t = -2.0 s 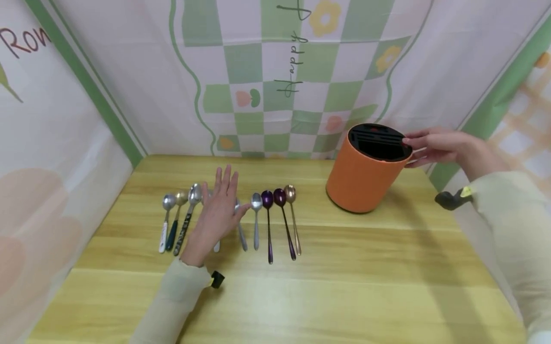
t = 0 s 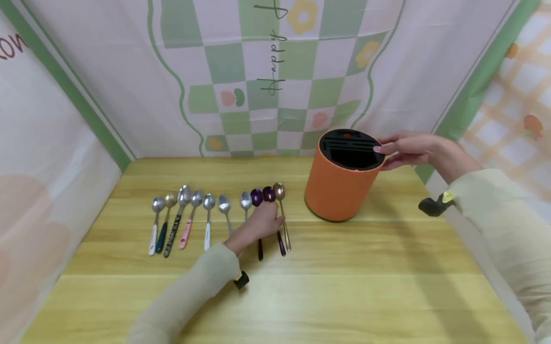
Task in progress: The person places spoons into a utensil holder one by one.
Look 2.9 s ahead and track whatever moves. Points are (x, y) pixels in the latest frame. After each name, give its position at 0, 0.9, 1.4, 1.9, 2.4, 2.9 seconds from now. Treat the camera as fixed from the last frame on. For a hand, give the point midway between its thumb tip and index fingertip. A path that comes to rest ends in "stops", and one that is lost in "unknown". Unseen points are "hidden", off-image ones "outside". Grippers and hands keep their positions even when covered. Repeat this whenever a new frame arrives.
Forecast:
long gold spoon: (283, 214) (286, 215) (289, 209) (289, 186) (294, 168) (302, 136)
left hand: (293, 220) (298, 220) (303, 208) (302, 194) (308, 178) (317, 148)

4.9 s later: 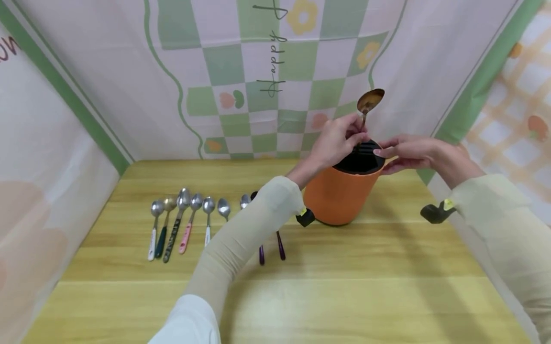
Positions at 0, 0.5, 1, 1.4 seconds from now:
long gold spoon: (364, 118) (366, 124) (361, 140) hidden

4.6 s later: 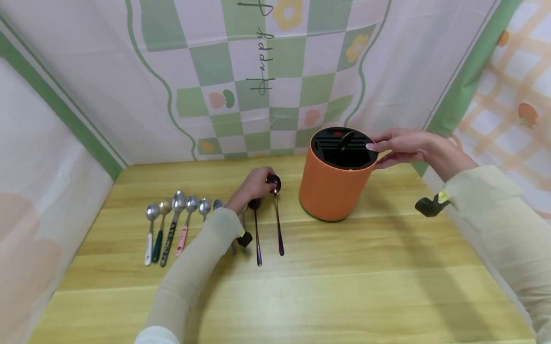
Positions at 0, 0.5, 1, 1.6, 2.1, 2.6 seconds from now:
long purple spoon: (277, 212) (284, 204) (282, 197) (288, 180) (298, 164) (312, 143)
left hand: (287, 182) (292, 176) (296, 172) (302, 154) (311, 139) (320, 119)

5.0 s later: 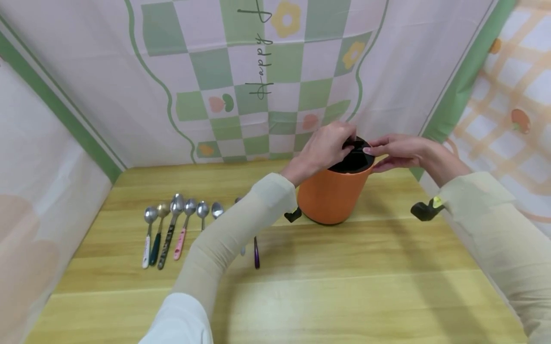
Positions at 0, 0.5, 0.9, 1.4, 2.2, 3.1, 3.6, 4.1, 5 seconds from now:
long purple spoon: (256, 245) (256, 245) (256, 245) (256, 245) (256, 245) (254, 229) (254, 229) (247, 225) (262, 226)
left hand: (365, 144) (364, 147) (348, 147) (323, 153) (287, 180) (268, 202) (269, 202) (276, 196) (286, 192)

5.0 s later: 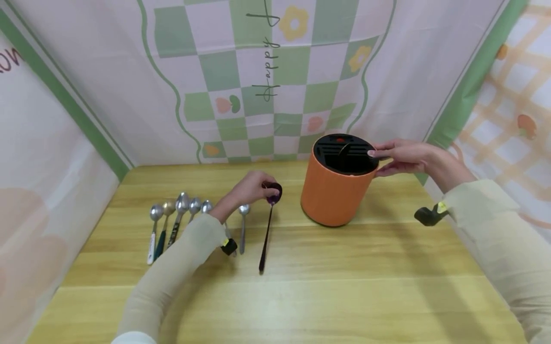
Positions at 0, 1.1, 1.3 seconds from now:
long purple spoon: (269, 225) (292, 189) (297, 180)
left hand: (290, 193) (300, 155) (302, 145)

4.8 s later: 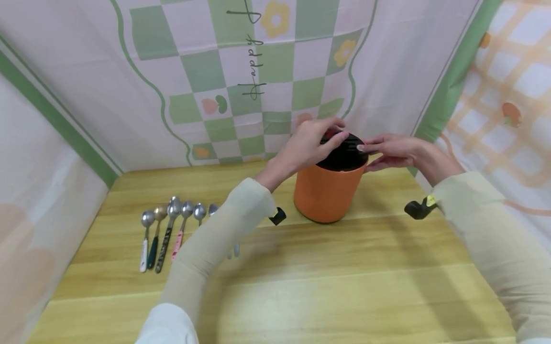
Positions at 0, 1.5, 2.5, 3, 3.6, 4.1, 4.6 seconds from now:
small silver spoon: (237, 249) (237, 249) (234, 225) (236, 225) (234, 225) (236, 219) (249, 215)
left hand: (358, 133) (260, 190) (253, 208) (252, 204) (258, 198) (260, 193) (271, 186)

